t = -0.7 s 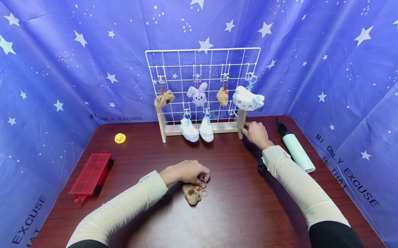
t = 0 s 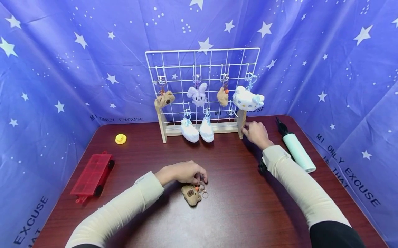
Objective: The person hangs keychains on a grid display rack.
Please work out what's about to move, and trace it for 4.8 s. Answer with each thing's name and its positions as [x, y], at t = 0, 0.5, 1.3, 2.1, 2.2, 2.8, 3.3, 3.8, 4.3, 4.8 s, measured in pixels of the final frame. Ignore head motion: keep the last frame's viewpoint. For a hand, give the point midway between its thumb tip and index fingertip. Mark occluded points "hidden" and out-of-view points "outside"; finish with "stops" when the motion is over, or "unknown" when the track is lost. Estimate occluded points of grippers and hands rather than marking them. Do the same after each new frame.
brown plush capybara keychain: [192, 195] [192, 194] [196, 189] [208, 174] [210, 171] [216, 165] [220, 159] [226, 154] [230, 148] [235, 140]
left hand: [205, 184] [205, 182] [207, 174] [213, 162] [214, 160] [221, 154] [226, 147] [233, 140] [237, 133] [241, 125]

